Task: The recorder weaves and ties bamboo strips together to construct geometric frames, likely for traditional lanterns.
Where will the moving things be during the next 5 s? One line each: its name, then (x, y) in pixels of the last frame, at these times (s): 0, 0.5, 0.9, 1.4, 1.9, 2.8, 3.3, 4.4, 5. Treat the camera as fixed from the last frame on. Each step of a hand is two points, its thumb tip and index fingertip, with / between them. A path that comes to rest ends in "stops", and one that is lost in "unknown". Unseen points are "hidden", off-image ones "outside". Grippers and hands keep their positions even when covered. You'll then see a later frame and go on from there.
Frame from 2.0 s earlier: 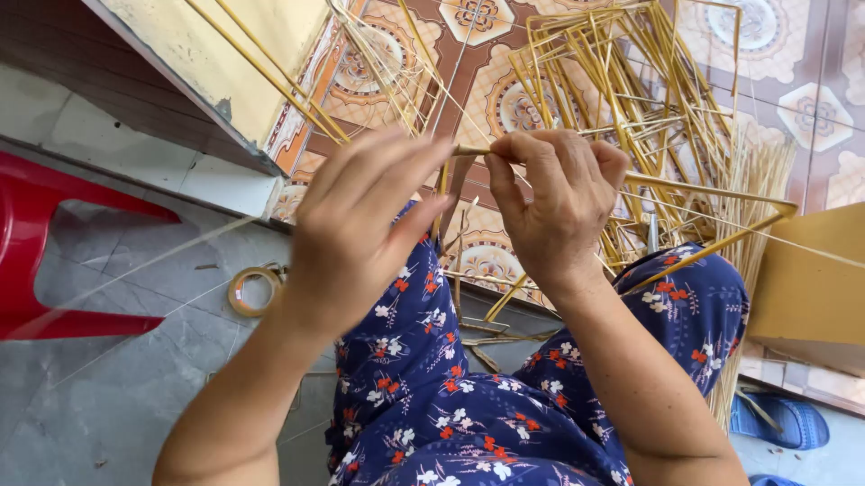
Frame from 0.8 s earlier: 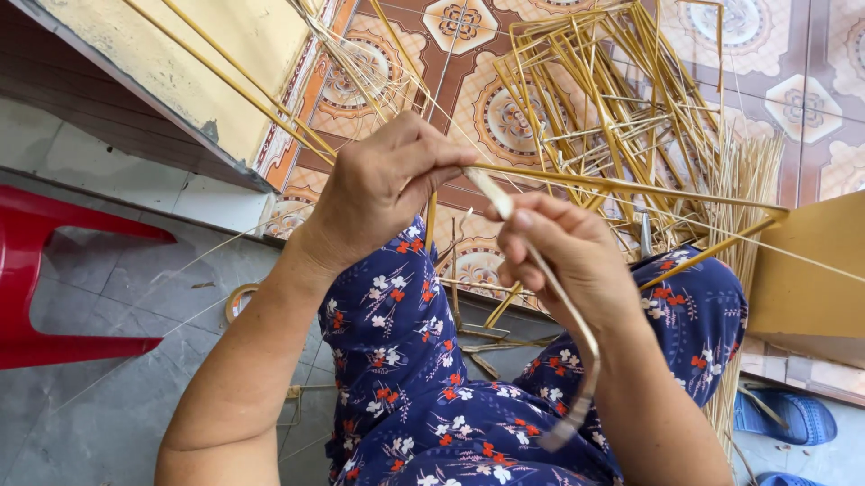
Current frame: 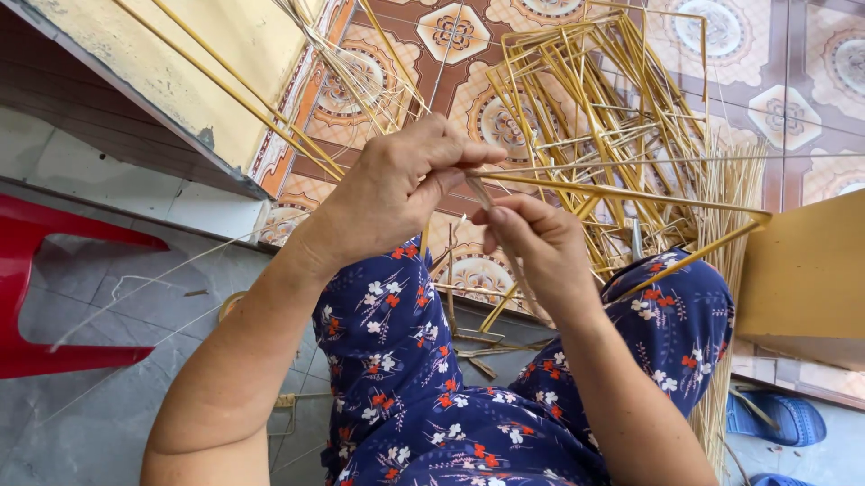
yellow rectangular frame: (497, 177) (508, 176) (507, 175) (504, 183) (504, 178) (513, 183) (523, 179) (535, 173) (534, 170)
flat tan wrapping strip: (508, 246) (541, 76) (506, 112) (479, 248) (519, 214) (535, 228) (534, 137) (497, 234) (525, 221)
thin pale bamboo strip: (635, 162) (537, 211) (511, 219) (516, 356) (435, 333) (455, 335) (460, 363) (437, 349) (452, 343)
left hand: (466, 176)/(490, 161) (489, 161)/(488, 157) (493, 159)/(480, 134) (491, 189)/(492, 178) (464, 182)/(501, 157) (472, 177)/(516, 146) (511, 159)/(496, 144) (516, 172)/(510, 160) (518, 163)/(505, 160)
right hand: (496, 214)/(479, 215) (595, 166)/(589, 136) (521, 244)/(533, 239) (529, 216)/(523, 196) (530, 212)/(514, 221) (536, 222)/(517, 224) (529, 224)/(516, 195) (528, 270)/(507, 266) (726, 308)/(728, 311)

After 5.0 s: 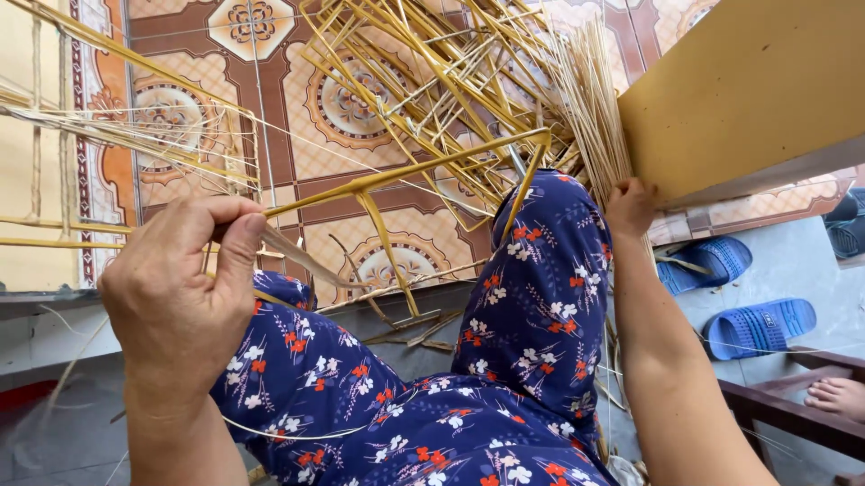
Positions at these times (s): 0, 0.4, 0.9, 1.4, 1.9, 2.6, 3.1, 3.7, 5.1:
yellow rectangular frame: (286, 208) (287, 202) (291, 210) (272, 225) (287, 223) (260, 252) (247, 257) (247, 253) (271, 228)
flat tan wrapping strip: (308, 262) (308, 254) (308, 261) (281, 272) (297, 269) (266, 300) (238, 290) (259, 304) (286, 287)
thin pale bamboo strip: (277, 436) (284, 426) (280, 455) outside (282, 474) outside outside outside outside
thin pale bamboo strip: hidden hidden outside (347, 250) (442, 269) (446, 367) (438, 381) (444, 275) (411, 305)
left hand: (263, 211)/(246, 216) (261, 203)/(247, 208) (277, 221)/(256, 216) (181, 226)/(249, 228) (190, 212)/(252, 220) (172, 250)/(246, 245) (171, 250)/(240, 253) (156, 240)/(237, 239) (203, 240)/(245, 232)
right hand: (618, 185)/(621, 186) (618, 181)/(624, 184) (605, 44)/(604, 43) (445, 240)/(449, 224) (807, 319)/(798, 311) (332, 273)/(299, 230) (331, 305)/(298, 266) (569, 322)/(564, 317) unknown

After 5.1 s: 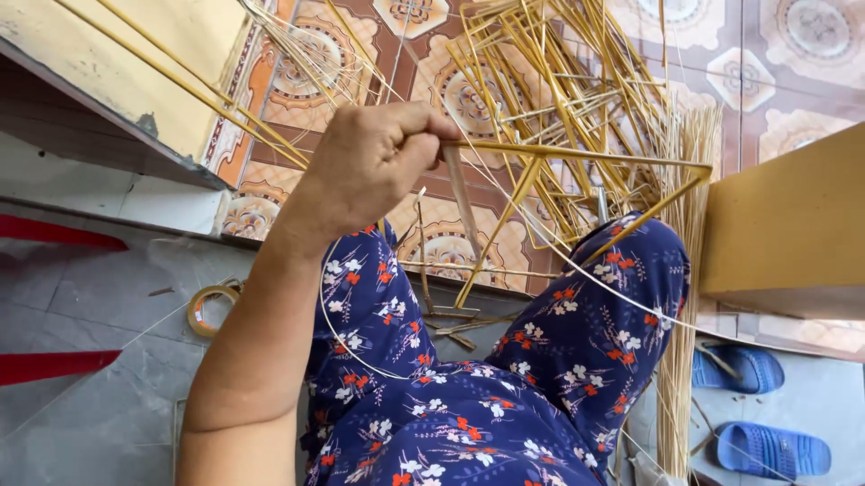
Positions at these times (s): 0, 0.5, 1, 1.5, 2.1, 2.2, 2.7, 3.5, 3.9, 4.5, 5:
yellow rectangular frame: (478, 144) (483, 147) (488, 143) (488, 145) (495, 146) (494, 144) (504, 143) (516, 153) (517, 151) (520, 150) (531, 157)
flat tan wrapping strip: (462, 200) (470, 202) (476, 200) (485, 213) (496, 199) (497, 201) (530, 236) (492, 192) (566, 239) (526, 144) (518, 163)
thin pale bamboo strip: (568, 259) (446, 178) (683, 133) (276, 332) (288, 349) (292, 345) (302, 354) (625, 187) (636, 193) (648, 184) (650, 187)
left hand: (428, 128)/(450, 140) (427, 137)/(463, 133) (444, 133)/(473, 132) (474, 157)/(486, 137) (470, 150)/(482, 133) (470, 147)/(481, 133) (475, 144)/(483, 133) (493, 147)/(488, 147) (499, 172)/(499, 147) (512, 127)/(499, 128) (508, 159)/(510, 148)

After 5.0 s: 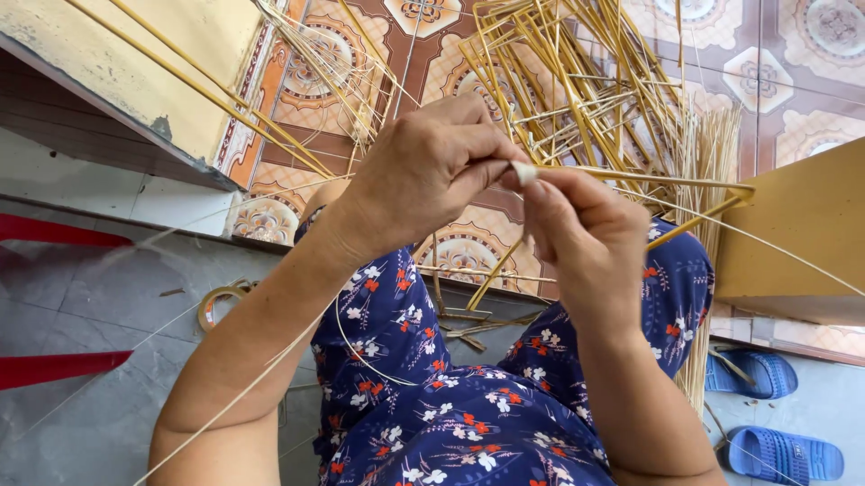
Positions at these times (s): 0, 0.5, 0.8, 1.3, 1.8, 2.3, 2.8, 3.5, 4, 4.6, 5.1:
yellow rectangular frame: (538, 169) (526, 168) (535, 170) (531, 170) (527, 169) (529, 168) (536, 165) (513, 160) (516, 153) (541, 160) (549, 159)
flat tan wrapping strip: (524, 174) (552, 80) (500, 227) (499, 245) (523, 193) (545, 201) (572, 150) (528, 186) (563, 201) (524, 188) (555, 143)
thin pale bamboo strip: (351, 348) (351, 348) (349, 344) (349, 343) (348, 348) (351, 347) (353, 346) (388, 362) (339, 376) (347, 375) (348, 375)
thin pale bamboo strip: (662, 203) (601, 175) (528, 372) (475, 334) (461, 334) (457, 340) (470, 334) (431, 373) (406, 400) (414, 398) (414, 399)
left hand: (514, 170)/(517, 159) (516, 143)/(503, 109) (537, 187)/(503, 191) (510, 186)/(505, 180) (506, 183)/(502, 173) (513, 182)/(508, 163) (517, 183)/(519, 155) (328, 217)/(346, 168) (484, 187)/(504, 131) (527, 136)/(513, 144) (543, 152)/(537, 147)
right hand: (536, 185)/(521, 184) (632, 193)/(646, 190) (488, 276)/(501, 270) (502, 214)/(495, 199) (534, 214)/(535, 196) (574, 214)/(546, 236) (661, 160)/(582, 149) (542, 199)/(529, 199) (572, 193)/(549, 174) (535, 208)/(545, 169) (615, 152)/(580, 144)

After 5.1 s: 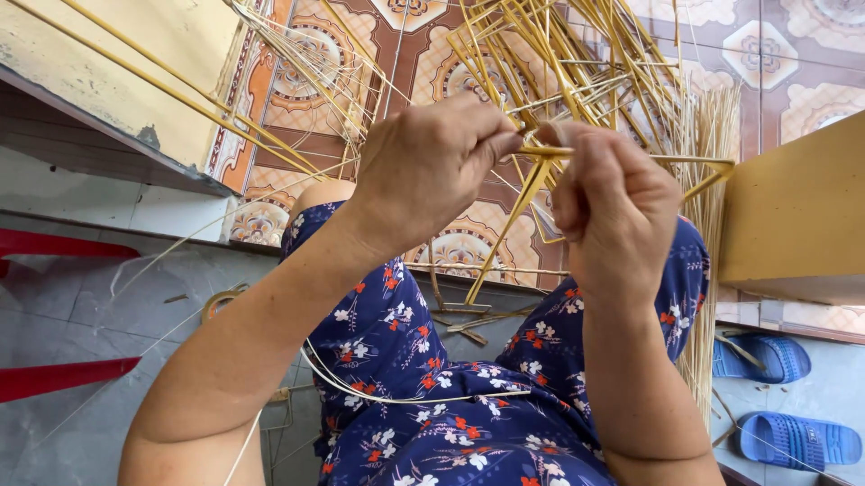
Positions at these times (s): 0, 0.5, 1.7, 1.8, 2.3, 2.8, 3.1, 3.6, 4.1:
yellow rectangular frame: (527, 151) (524, 153) (519, 157) (520, 156) (508, 160) (511, 157) stops
flat tan wrapping strip: (531, 135) (502, 179) (512, 198) (512, 199) (506, 200) (509, 193) stops
thin pale bamboo strip: (331, 381) (321, 385) (363, 370) (369, 372) (362, 374) (350, 380) (354, 370) stops
thin pale bamboo strip: (399, 401) (395, 406) (455, 396) (456, 396) (451, 397) (427, 396) (438, 393) stops
left hand: (520, 144)/(514, 139) (508, 132)/(483, 164) (502, 151)/(498, 149) (504, 151)/(500, 149) (491, 154)/(491, 151) (478, 146)/(498, 150) (478, 145)/(502, 144) (476, 145)/(495, 142) (473, 150)/(493, 144)
right hand: (592, 140)/(557, 134) (511, 190)/(525, 160) (722, 269)/(722, 264) (714, 264)/(722, 260) (714, 268)/(717, 271) (724, 263)/(727, 264) (701, 264)/(706, 265) (732, 269)/(736, 271) (726, 254)/(729, 259)

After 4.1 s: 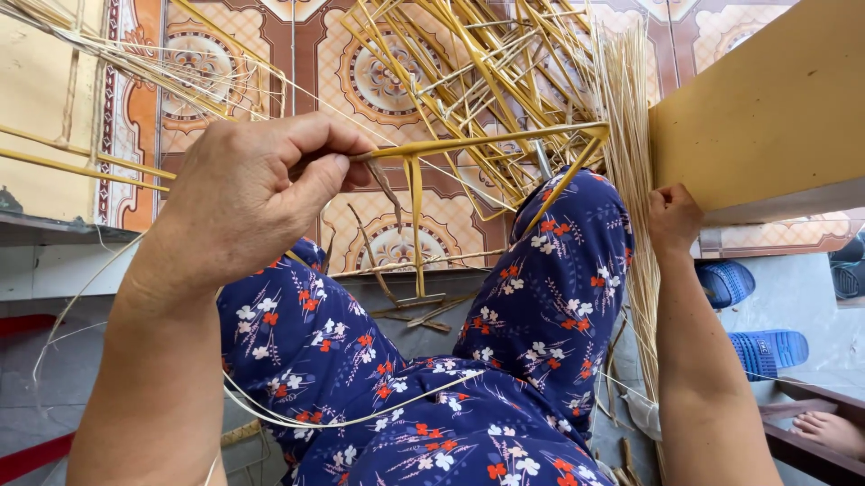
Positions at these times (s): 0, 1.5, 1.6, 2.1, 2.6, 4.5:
yellow rectangular frame: (384, 153) (381, 158) (382, 157) (385, 160) (390, 149) (365, 167)
flat tan wrapping strip: (389, 192) (384, 194) (383, 190) (386, 191) (390, 188) (357, 198)
thin pale bamboo strip: (264, 418) (258, 441) (259, 439) (270, 440) (272, 440) (259, 475)
thin pale bamboo strip: (362, 420) (347, 434) (347, 433) (361, 437) (373, 439) (331, 457)
long pale bamboo strip: hidden (477, 223) (483, 239) (464, 273) (476, 289) (363, 295)
left hand: (340, 158)/(364, 146) (336, 120)/(362, 152) (341, 117)/(366, 156) (335, 107)/(366, 152) (335, 98)/(366, 143) (321, 110)/(359, 166)
right hand: (655, 191)/(659, 194) (701, 302)/(690, 312) (736, 364)/(728, 377) (841, 354)/(821, 359) unknown

